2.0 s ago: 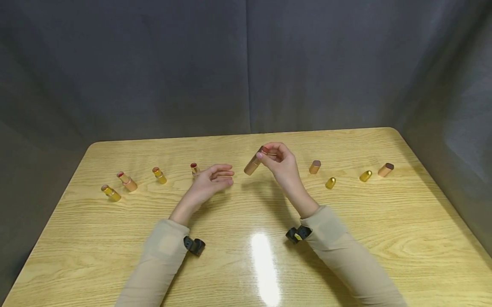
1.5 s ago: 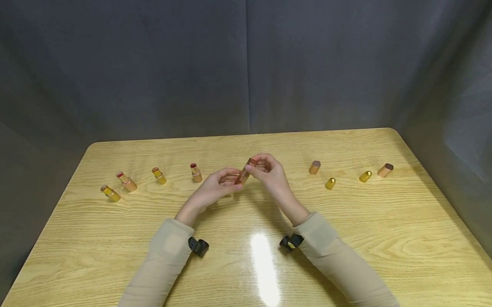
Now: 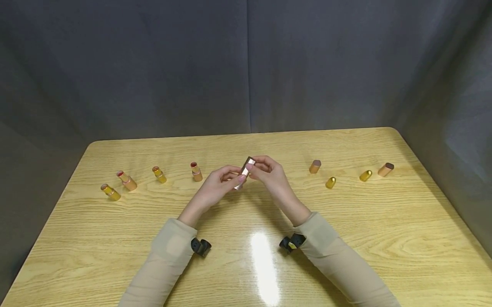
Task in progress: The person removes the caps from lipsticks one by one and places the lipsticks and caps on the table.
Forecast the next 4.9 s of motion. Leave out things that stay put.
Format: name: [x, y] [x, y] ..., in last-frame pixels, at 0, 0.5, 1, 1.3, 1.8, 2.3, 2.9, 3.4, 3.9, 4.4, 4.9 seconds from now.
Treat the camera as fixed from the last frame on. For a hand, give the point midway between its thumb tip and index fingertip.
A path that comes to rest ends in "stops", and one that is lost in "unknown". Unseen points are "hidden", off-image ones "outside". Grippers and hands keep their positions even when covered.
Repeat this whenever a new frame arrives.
rose-gold lipstick tube: [241, 179] [242, 178] [243, 178] [241, 177] [237, 174] [234, 173] [233, 174] [232, 175] [232, 175] [232, 176] [228, 174]
rose-gold lipstick cap: [248, 165] [250, 164] [256, 161] [264, 154] [271, 152] [285, 149] [306, 144] [322, 144] [327, 154] [329, 160] [327, 163]
left hand: [246, 172] [246, 171] [247, 174] [244, 174] [239, 173] [236, 173] [235, 173] stops
right hand: [250, 162] [252, 161] [260, 157] [267, 152] [273, 149] [286, 145] [303, 141] [317, 142] [322, 151] [323, 157] [321, 160]

